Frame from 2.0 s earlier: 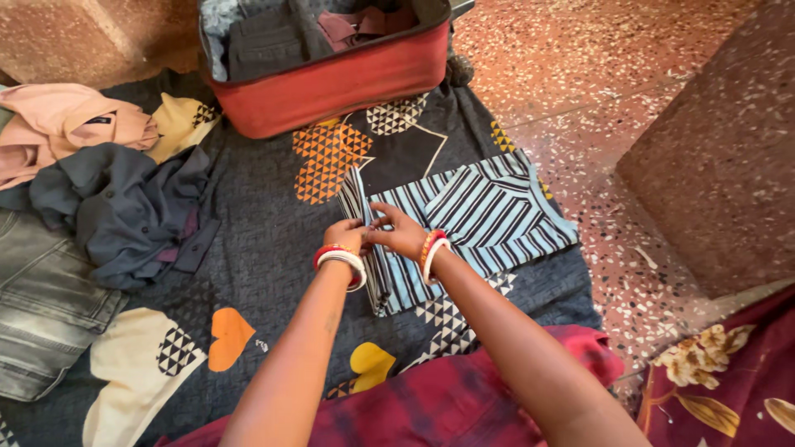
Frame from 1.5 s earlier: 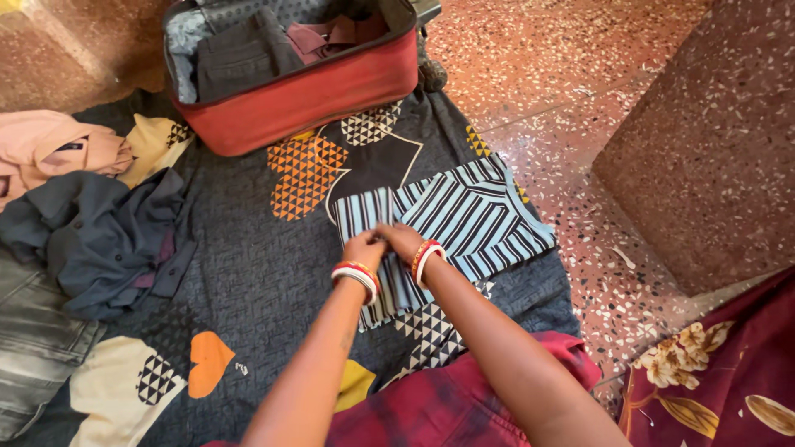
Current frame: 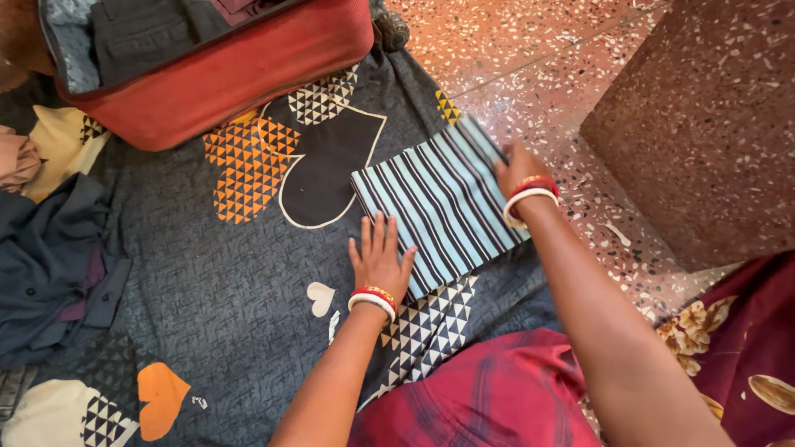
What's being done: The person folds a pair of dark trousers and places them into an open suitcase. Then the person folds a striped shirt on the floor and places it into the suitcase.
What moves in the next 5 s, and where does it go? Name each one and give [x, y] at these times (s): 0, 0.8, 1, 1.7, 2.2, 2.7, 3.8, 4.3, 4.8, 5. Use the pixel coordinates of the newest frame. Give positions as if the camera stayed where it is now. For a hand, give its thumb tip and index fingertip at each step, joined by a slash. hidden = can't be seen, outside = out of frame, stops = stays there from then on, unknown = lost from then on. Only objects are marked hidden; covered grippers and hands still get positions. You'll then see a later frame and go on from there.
light blue and black striped T-shirt: [441, 205] [448, 205] [448, 205] [448, 205] [448, 205] [448, 205] [420, 195] [381, 185] [187, 364] outside
left hand: [413, 248]/[389, 218] [440, 263]/[408, 217] [417, 235]/[388, 198] [412, 197]/[391, 166] [408, 202]/[371, 173] [447, 250]/[425, 217] [492, 213]/[449, 166] [370, 141]/[374, 112] outside outside
right hand: [496, 166]/[506, 151] [432, 215]/[432, 183] [427, 223]/[426, 192] [413, 190]/[407, 163] [450, 156]/[457, 129] [456, 220]/[462, 188] [466, 166]/[477, 145] [445, 159]/[452, 84] [357, 284]/[351, 223] [267, 397]/[267, 318]

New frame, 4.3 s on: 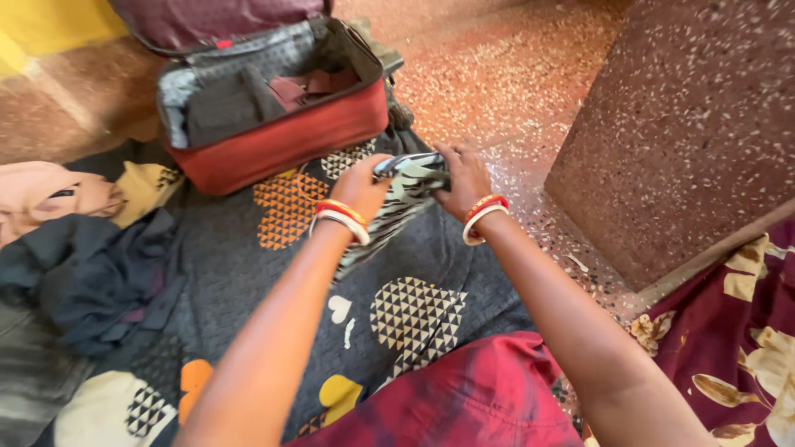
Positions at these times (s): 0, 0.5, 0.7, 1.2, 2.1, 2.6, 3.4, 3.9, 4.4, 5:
light blue and black striped T-shirt: [395, 205] [291, 283] [235, 370] outside [128, 421] [238, 329] [298, 284] [314, 296] [297, 290] [297, 290]
left hand: [391, 176]/[393, 160] [223, 231]/[224, 209] [140, 306]/[141, 281] [14, 416]/[11, 387] [61, 368]/[55, 350] [181, 303]/[185, 293] [259, 279]/[245, 277] [256, 279]/[253, 280] [245, 275]/[228, 263] [288, 356]/[266, 330]
right hand: [436, 193]/[439, 147] [387, 234]/[384, 207] [346, 273]/[345, 242] [257, 344]/[264, 306] [246, 291]/[245, 269] [313, 261]/[311, 246] [346, 263]/[346, 245] [350, 248]/[347, 239] [343, 253]/[342, 233] [347, 328]/[349, 295]

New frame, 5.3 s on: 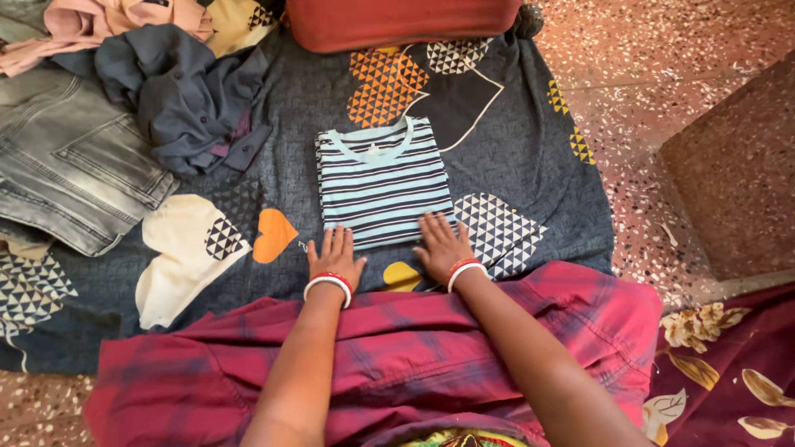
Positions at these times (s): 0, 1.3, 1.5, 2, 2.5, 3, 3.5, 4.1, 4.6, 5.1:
light blue and black striped T-shirt: [384, 185] [379, 188] [382, 186] [385, 202] [385, 202] [387, 210] [384, 203] [379, 191] stops
left hand: [363, 258]/[347, 228] [341, 244]/[340, 231] [337, 241]/[335, 239] [370, 225]/[367, 199] [365, 211]/[345, 188] [326, 175]/[328, 178] [320, 173]/[319, 172] [382, 199]/[367, 173] [372, 192]/[353, 167] [359, 201]/[335, 179]
right hand: [415, 248]/[422, 216] [435, 215]/[430, 210] [451, 224]/[437, 213] [394, 216]/[394, 193] [405, 203]/[410, 177] [409, 203]/[412, 177] [409, 204]/[413, 178] [410, 203]/[413, 178] [407, 202]/[411, 176] [415, 189]/[422, 166]

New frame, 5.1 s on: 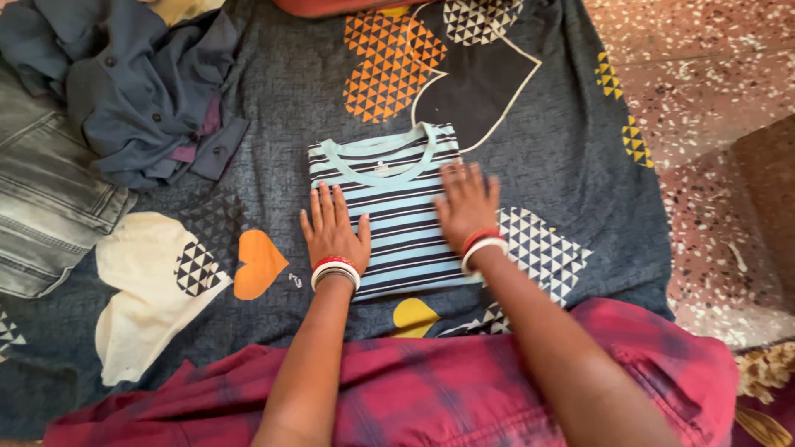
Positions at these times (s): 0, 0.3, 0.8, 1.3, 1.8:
light blue and black striped T-shirt: [390, 212] [390, 212] [390, 212] [397, 232] [409, 306]
left hand: [364, 217]/[333, 187] [365, 217]/[333, 188] [359, 219]/[325, 191] [341, 227]/[320, 220] [339, 242]/[332, 234]
right hand: [437, 201]/[446, 168] [421, 187]/[432, 149] [460, 201]/[473, 179] [451, 216]/[460, 210] [469, 258]/[466, 242]

